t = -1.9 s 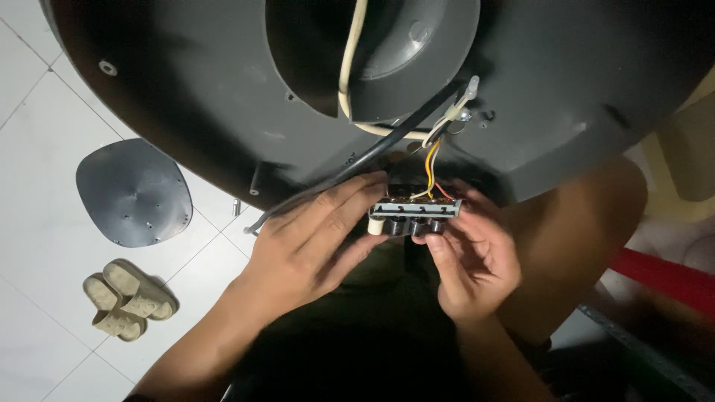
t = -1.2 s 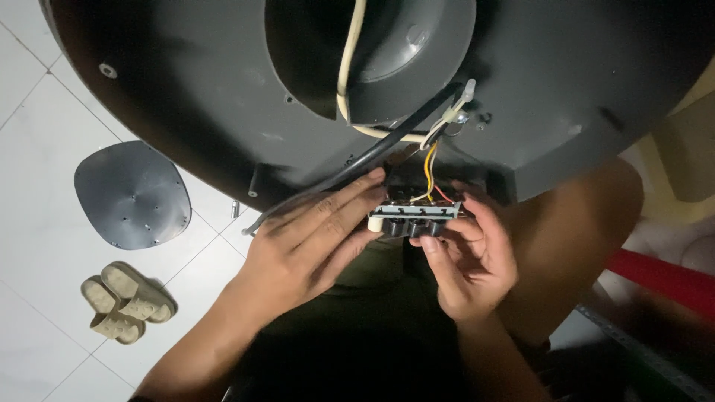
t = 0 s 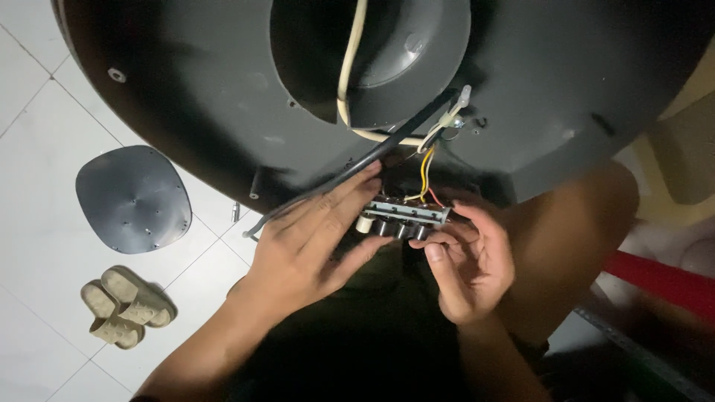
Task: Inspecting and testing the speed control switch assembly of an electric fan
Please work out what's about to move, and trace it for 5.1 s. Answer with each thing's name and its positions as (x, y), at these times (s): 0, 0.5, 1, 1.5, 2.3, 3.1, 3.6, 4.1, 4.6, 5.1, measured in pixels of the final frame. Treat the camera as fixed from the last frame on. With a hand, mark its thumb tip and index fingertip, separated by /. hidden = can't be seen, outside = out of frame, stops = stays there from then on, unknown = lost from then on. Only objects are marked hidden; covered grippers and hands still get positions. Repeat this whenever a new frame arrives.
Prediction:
left hand: (390, 240)/(376, 186) (394, 239)/(380, 193) (378, 235)/(383, 199) (382, 240)/(387, 198) (389, 246)/(389, 198) (383, 246)/(385, 195) (386, 247)/(379, 193) (381, 245)/(378, 193) (390, 249)/(376, 193) (400, 243)/(371, 182)
right hand: (434, 249)/(458, 209) (424, 248)/(459, 209) (433, 247)/(462, 206) (413, 247)/(464, 206) (416, 233)/(454, 200) (407, 243)/(452, 206) (418, 236)/(452, 205) (416, 234)/(462, 198) (420, 229)/(456, 199) (429, 242)/(447, 203)

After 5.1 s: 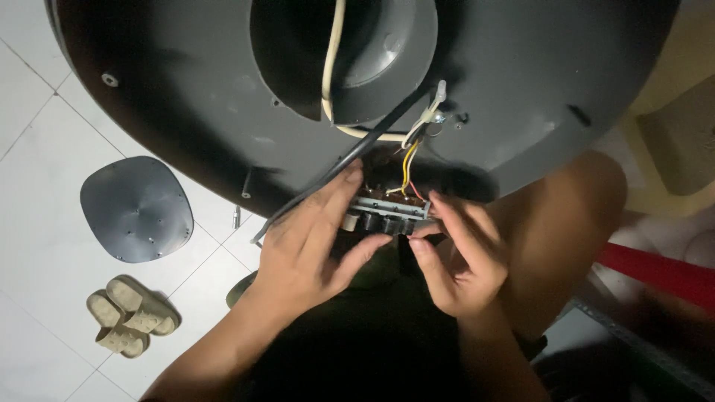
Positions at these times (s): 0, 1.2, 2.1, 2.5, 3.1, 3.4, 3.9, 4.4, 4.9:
large dark gray fan base housing: (356, 89) (361, 94) (362, 111) (367, 102) (371, 72) (370, 70) (371, 75) (371, 81) (370, 94)
left hand: (389, 239)/(357, 180) (375, 262)/(366, 190) (376, 247)/(365, 195) (360, 254)/(351, 202) (357, 261)/(346, 209) (359, 251)/(347, 207) (360, 248)/(353, 208) (361, 249)/(339, 204) (348, 205)/(354, 203)
right hand: (419, 238)/(434, 199) (437, 238)/(446, 194) (411, 233)/(438, 191) (414, 238)/(439, 193) (417, 240)/(441, 195) (415, 239)/(439, 194) (406, 240)/(436, 194) (377, 239)/(430, 192) (366, 225)/(427, 196)

